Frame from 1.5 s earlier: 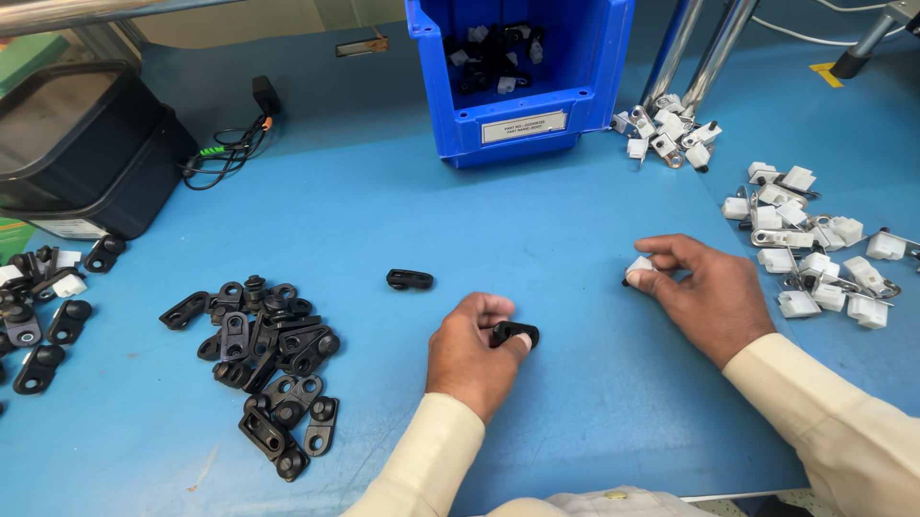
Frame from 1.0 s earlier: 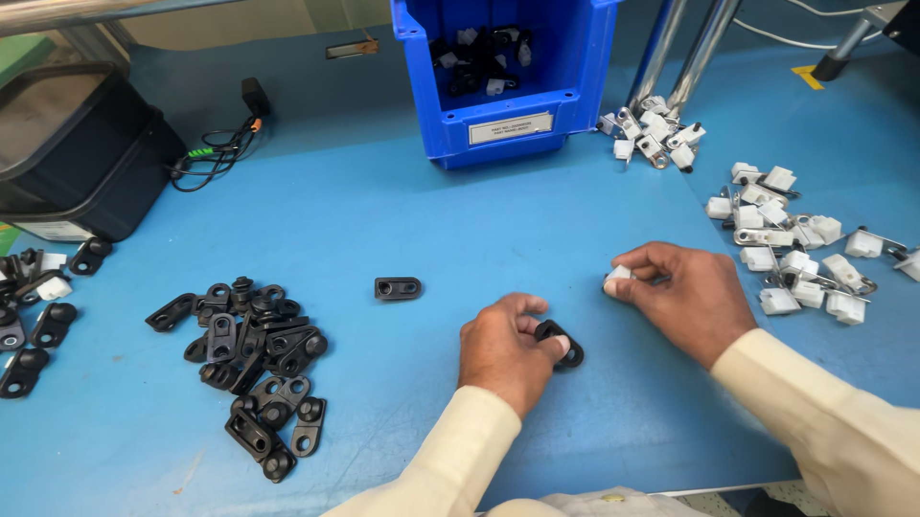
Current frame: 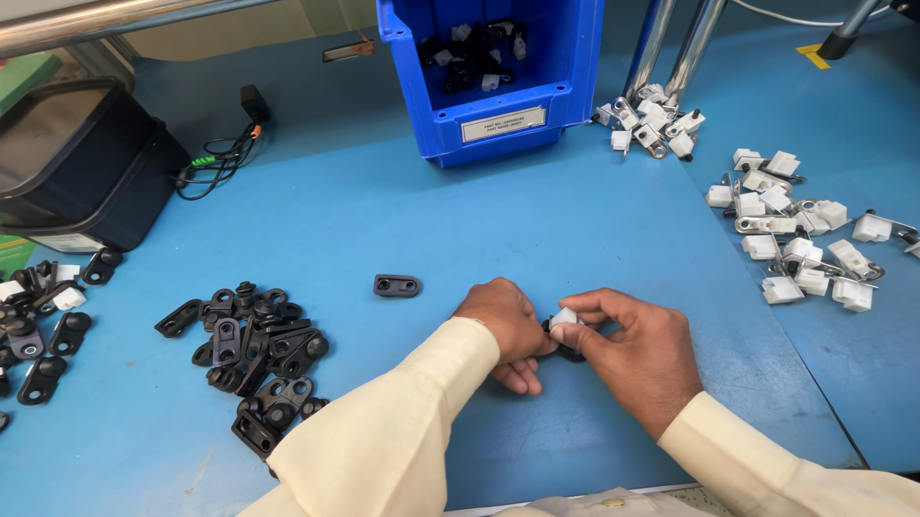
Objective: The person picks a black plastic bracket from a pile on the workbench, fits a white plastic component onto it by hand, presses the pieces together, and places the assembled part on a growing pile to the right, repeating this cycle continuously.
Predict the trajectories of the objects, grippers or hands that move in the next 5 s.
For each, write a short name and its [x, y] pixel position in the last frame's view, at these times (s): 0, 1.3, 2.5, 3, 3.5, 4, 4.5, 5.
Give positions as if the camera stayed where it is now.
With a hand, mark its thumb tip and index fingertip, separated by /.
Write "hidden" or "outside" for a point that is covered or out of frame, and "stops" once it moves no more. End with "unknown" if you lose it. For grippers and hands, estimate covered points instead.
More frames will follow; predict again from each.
black plastic bracket: [566, 345] [557, 339] [557, 340] [543, 333] [557, 354] [539, 328] [559, 324] [563, 318]
white plastic component with metal tab: [563, 323] [553, 322] [553, 323] [544, 316] [550, 338] [539, 330] [560, 322] [558, 316]
left hand: [550, 342]/[535, 337] [576, 341]/[552, 370] [562, 341]/[555, 358] [557, 340]/[546, 353] [563, 356]/[549, 336] [553, 349]/[540, 307] [576, 336]/[558, 306] [576, 321]/[558, 298]
right hand: [562, 328]/[564, 304] [559, 318]/[550, 307] [545, 322]/[555, 323] [541, 309]/[545, 314] [556, 325]/[574, 351] [570, 362]/[563, 337] [591, 331]/[582, 356] [600, 325]/[587, 335]

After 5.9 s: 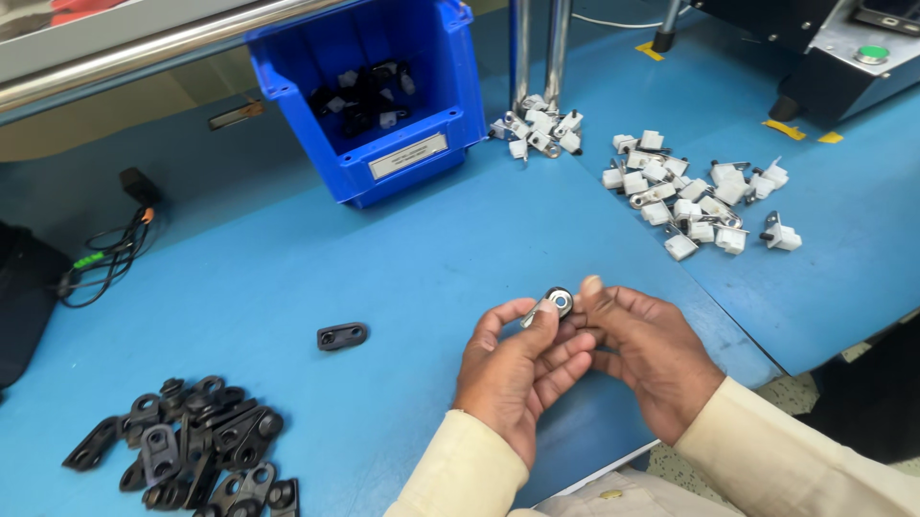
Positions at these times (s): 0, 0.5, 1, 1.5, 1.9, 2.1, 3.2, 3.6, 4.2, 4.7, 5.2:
black plastic bracket: [549, 307] [532, 323] [538, 313] [528, 313] [524, 317] [526, 320] [527, 340] [533, 340] [536, 344] [538, 349] [523, 343]
white plastic component with metal tab: [549, 307] [535, 324] [540, 316] [531, 311] [528, 317] [529, 317] [533, 335] [534, 339] [535, 345] [537, 349] [521, 340]
left hand: [545, 301]/[538, 312] [550, 319]/[537, 327] [534, 312]/[545, 325] [525, 317]/[530, 328] [527, 317]/[537, 323] [524, 319]/[539, 334] [541, 331]/[542, 356] [537, 331]/[540, 357] [548, 333]/[545, 361] [523, 323]/[534, 356] [525, 353]/[512, 340]
right hand: [592, 286]/[577, 315] [558, 297]/[549, 315] [551, 301]/[550, 326] [548, 295]/[542, 323] [544, 302]/[536, 313] [543, 299]/[538, 320] [553, 291]/[542, 327] [546, 318]/[538, 325] [544, 300]/[539, 325] [558, 346]/[535, 324] [547, 338]/[529, 324]

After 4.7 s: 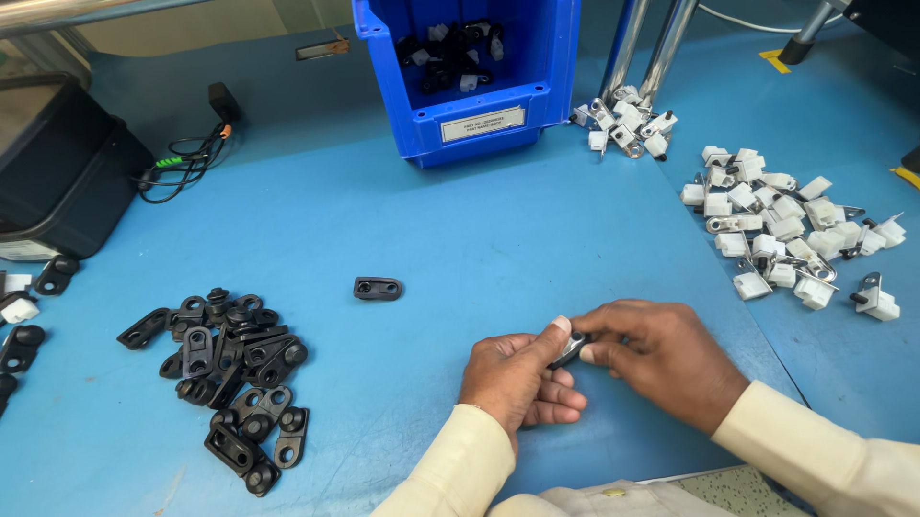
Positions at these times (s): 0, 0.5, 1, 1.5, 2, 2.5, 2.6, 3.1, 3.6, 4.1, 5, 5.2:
black plastic bracket: [569, 350] [556, 341] [550, 371] hidden hidden hidden hidden hidden hidden hidden hidden hidden
white plastic component with metal tab: [568, 350] [555, 337] [542, 367] hidden hidden hidden hidden hidden hidden hidden hidden hidden
black plastic bracket: [378, 289] [378, 289] [378, 289] [383, 286] [460, 291] [506, 343] [506, 344] [511, 351] [511, 353] [511, 352] [554, 349] [549, 343]
white plastic component with metal tab: [717, 205] [717, 205] [717, 205] [717, 205] [664, 233] [616, 257] [626, 258] [620, 262] [593, 318] [592, 311] [555, 326] [550, 326]
left hand: [561, 321]/[564, 357] [557, 351]/[546, 334] [526, 367]/[513, 360] [372, 280]/[351, 284] [455, 279]/[450, 270] [495, 330]/[481, 329] [495, 331]/[481, 332] [497, 339]/[483, 342] [499, 339]/[489, 345] [499, 339]/[491, 345] [537, 345]/[524, 356] [521, 340]/[530, 352]
right hand: [591, 353]/[572, 324] [582, 343]/[566, 323] [569, 357]/[549, 350] [616, 272]/[613, 265] [714, 200]/[719, 168] [626, 260]/[626, 243] [636, 271]/[629, 242] [619, 260]/[625, 246] [591, 318]/[592, 295] [598, 330]/[597, 293] [557, 344]/[556, 307] [550, 346]/[549, 309]

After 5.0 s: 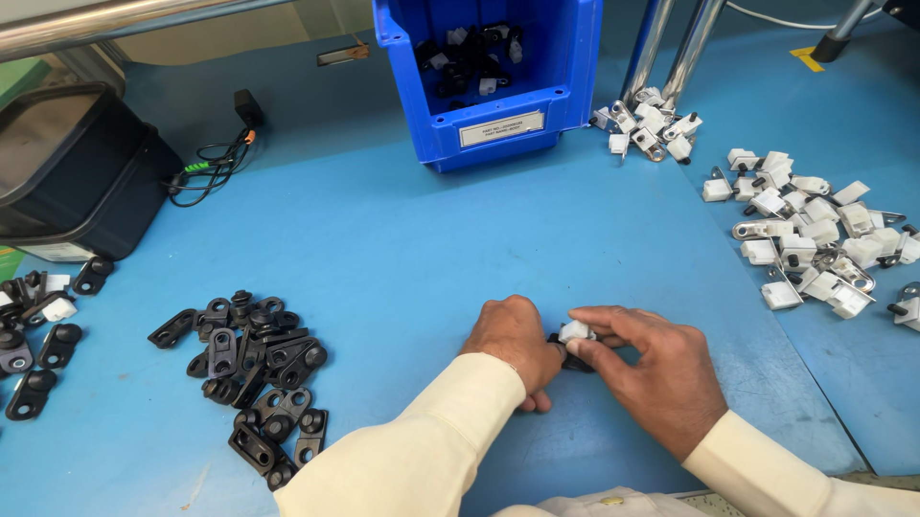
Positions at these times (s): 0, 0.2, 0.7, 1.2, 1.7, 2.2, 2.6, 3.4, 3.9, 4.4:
black plastic bracket: [572, 356] [568, 350] [559, 350] [547, 342] [548, 338] [557, 354] [554, 355] [551, 356] [544, 345] [534, 344]
white plastic component with metal tab: [574, 333] [568, 333] [566, 345] [557, 339] [557, 327] [555, 330] [552, 331] [551, 338] [547, 334] [533, 336]
left hand: [555, 351]/[541, 362] [539, 346]/[547, 358] [532, 336]/[549, 354] [544, 349]/[537, 359] [584, 350]/[542, 375] [539, 334]/[546, 361] [564, 345]/[546, 373] [534, 337]/[541, 355] [558, 349]/[553, 369] [548, 350]/[537, 362]
right hand: [576, 351]/[574, 314] [568, 353]/[567, 315] [574, 363]/[560, 331] [558, 361]/[547, 317] [571, 333]/[552, 313] [555, 335]/[546, 313] [553, 331]/[551, 325] [548, 336]/[554, 329] [548, 323]/[555, 332] [551, 313]/[549, 325]

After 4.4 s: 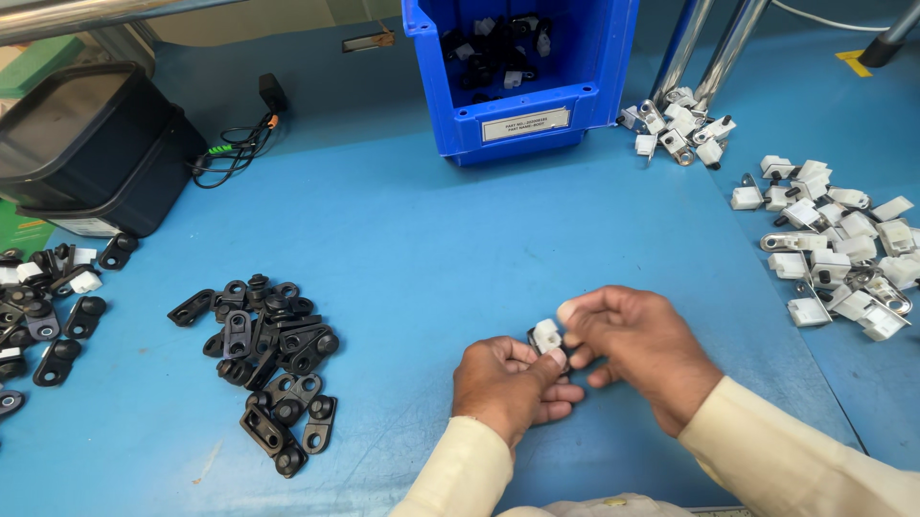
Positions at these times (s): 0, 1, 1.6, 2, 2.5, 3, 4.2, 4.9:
black plastic bracket: [546, 345] [533, 340] [552, 327] [552, 326] [565, 339] [558, 337] [570, 353] [591, 324]
white plastic component with metal tab: [546, 336] [532, 338] [552, 327] [550, 324] [563, 336] [555, 334] [570, 353] [591, 318]
left hand: [560, 351]/[549, 362] [549, 354]/[533, 329] [565, 340]/[545, 314] [563, 334]/[540, 312] [570, 356]/[552, 322] [567, 354]/[546, 322] [579, 359]/[554, 337] [583, 320]/[599, 336]
right hand: [565, 314]/[562, 325] [565, 357]/[550, 340] [577, 323]/[571, 349] [579, 329]/[569, 350] [586, 330]/[573, 320] [585, 349]/[568, 331] [581, 338]/[582, 346] [608, 312]/[606, 341]

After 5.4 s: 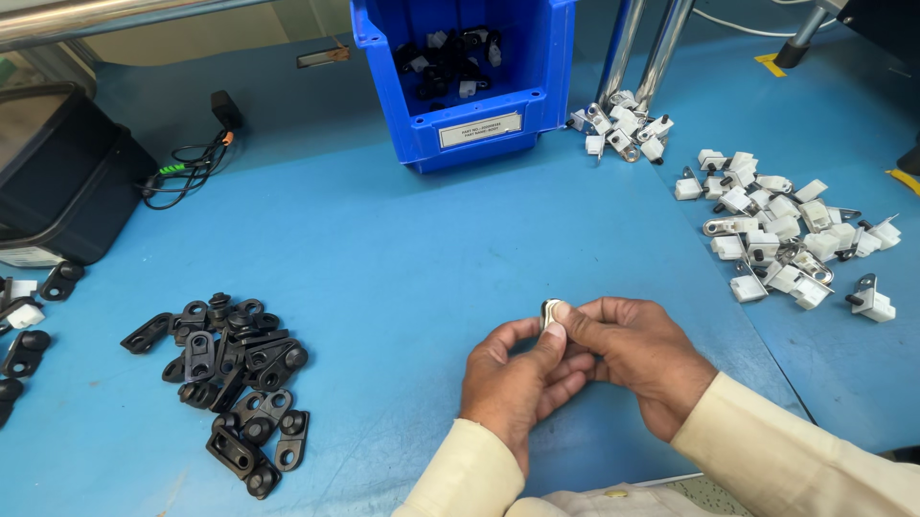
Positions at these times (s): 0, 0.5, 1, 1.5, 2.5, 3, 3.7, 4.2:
black plastic bracket: [552, 316] [556, 319] [553, 333] [557, 345] [560, 335] [559, 331] [542, 341] [509, 306]
white plastic component with metal tab: [553, 316] [558, 317] [554, 332] [559, 345] [560, 335] [558, 331] [539, 332] [510, 297]
left hand: [555, 319]/[557, 329] [558, 319]/[567, 336] [561, 346]/[554, 344] [572, 353]/[560, 355] [556, 337]/[554, 355] [559, 335]/[545, 344] [540, 356]/[529, 338] [513, 385]/[500, 362]
right hand: [569, 304]/[566, 333] [572, 290]/[567, 330] [574, 298]/[566, 329] [564, 310]/[566, 333] [575, 345]/[554, 318] [575, 343]/[550, 319] [564, 344]/[550, 328] [540, 294]/[516, 272]

